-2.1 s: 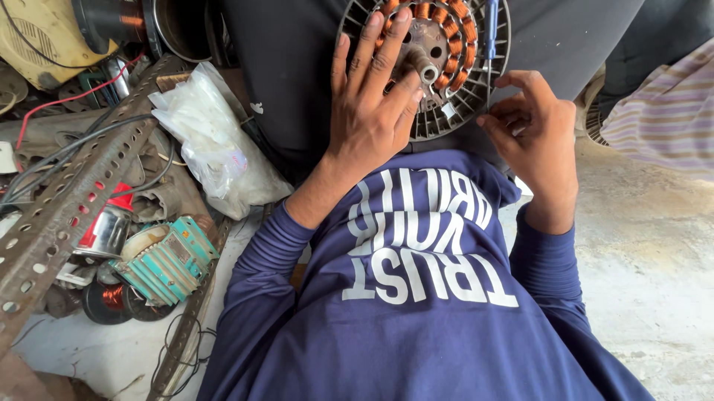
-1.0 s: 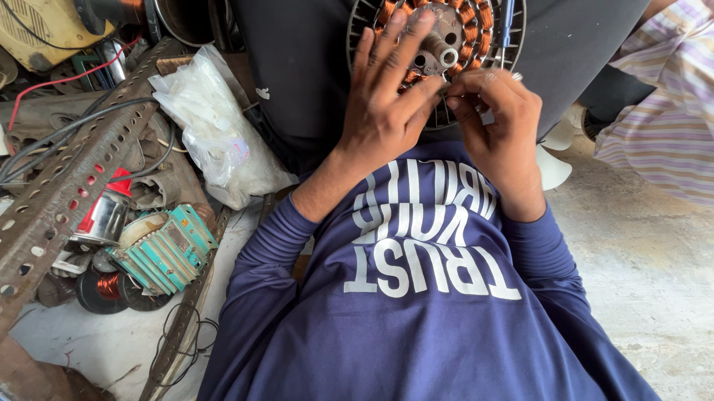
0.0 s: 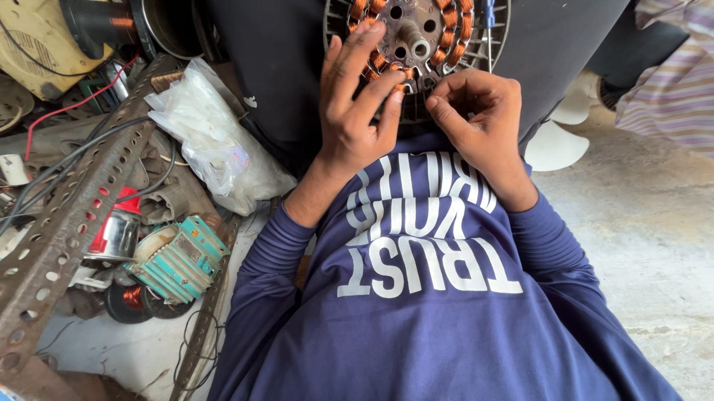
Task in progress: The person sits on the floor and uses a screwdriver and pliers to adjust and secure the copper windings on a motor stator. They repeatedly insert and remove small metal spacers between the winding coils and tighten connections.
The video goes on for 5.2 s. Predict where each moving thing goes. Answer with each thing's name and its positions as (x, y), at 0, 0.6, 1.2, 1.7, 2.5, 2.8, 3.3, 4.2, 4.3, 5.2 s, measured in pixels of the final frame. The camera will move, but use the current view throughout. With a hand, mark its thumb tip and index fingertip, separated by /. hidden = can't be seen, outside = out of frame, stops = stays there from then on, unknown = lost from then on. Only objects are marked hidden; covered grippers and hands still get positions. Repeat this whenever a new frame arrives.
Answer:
motor stator with copper windings and steel shaft: (411, 27) (406, 28) (409, 25) (415, 31) (419, 81) stops
left hand: (397, 87)/(399, 74) (398, 80)/(401, 70) (404, 71)/(406, 72) (415, 57)/(404, 26) (388, 39)/(367, 8) (417, 75)/(419, 79) (424, 78)/(428, 79) (430, 73)/(424, 69) (431, 74)/(424, 70) (433, 80)/(430, 76)
right hand: (430, 98)/(435, 101) (439, 79)/(447, 85) (439, 51)/(449, 55) (489, 67)/(510, 45) (450, 90)/(458, 45) (448, 96)/(455, 46) (455, 99)/(476, 63) (436, 71)/(444, 68) (439, 70)/(449, 66) (491, 22)/(497, 27)

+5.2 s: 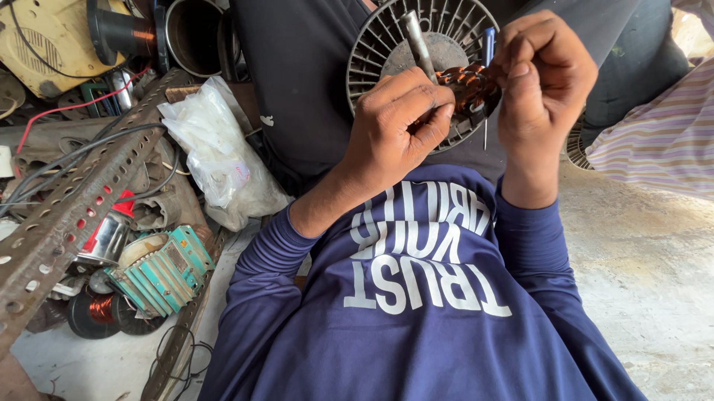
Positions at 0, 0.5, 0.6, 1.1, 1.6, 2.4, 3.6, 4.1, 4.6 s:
motor stator with copper windings and steel shaft: (440, 102) (445, 105) (445, 106) (444, 108) (442, 103) (433, 75) (437, 57) (432, 51) (433, 49)
left hand: (452, 107)/(450, 103) (454, 109)/(451, 105) (453, 108)/(450, 103) (450, 111)/(450, 110) (449, 100)/(447, 101) (420, 43)/(429, 49) (417, 35)/(410, 36) (418, 27)/(413, 33) (411, 21)/(403, 22)
right hand: (510, 64)/(511, 69) (473, 83)/(478, 85) (476, 82)/(480, 86) (498, 74)/(491, 66) (493, 55)/(497, 62) (475, 4)/(476, 19) (443, 21)/(464, 23) (450, 22)/(466, 12) (455, 25)/(465, 11)

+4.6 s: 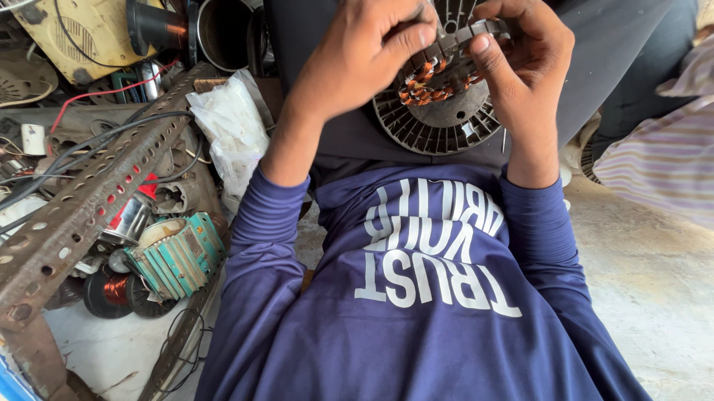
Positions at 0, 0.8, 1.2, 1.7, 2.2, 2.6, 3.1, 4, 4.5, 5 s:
left hand: (432, 27)/(423, 28) (431, 121)/(424, 117) (429, 130)/(422, 123) (399, 89)/(393, 81) (405, 77)/(399, 75) (398, 81)/(394, 69) (406, 41)/(419, 41) (412, 31)/(420, 37) (412, 28)/(422, 32) (410, 24)/(417, 18)
right hand: (473, 33)/(483, 21) (477, 74)/(490, 62) (425, 94)/(428, 88) (415, 98)/(419, 96) (406, 109)/(409, 107) (427, 106)/(439, 104) (436, 87)/(444, 88) (426, 74)/(437, 74) (426, 69)/(439, 81) (438, 69)/(453, 87)

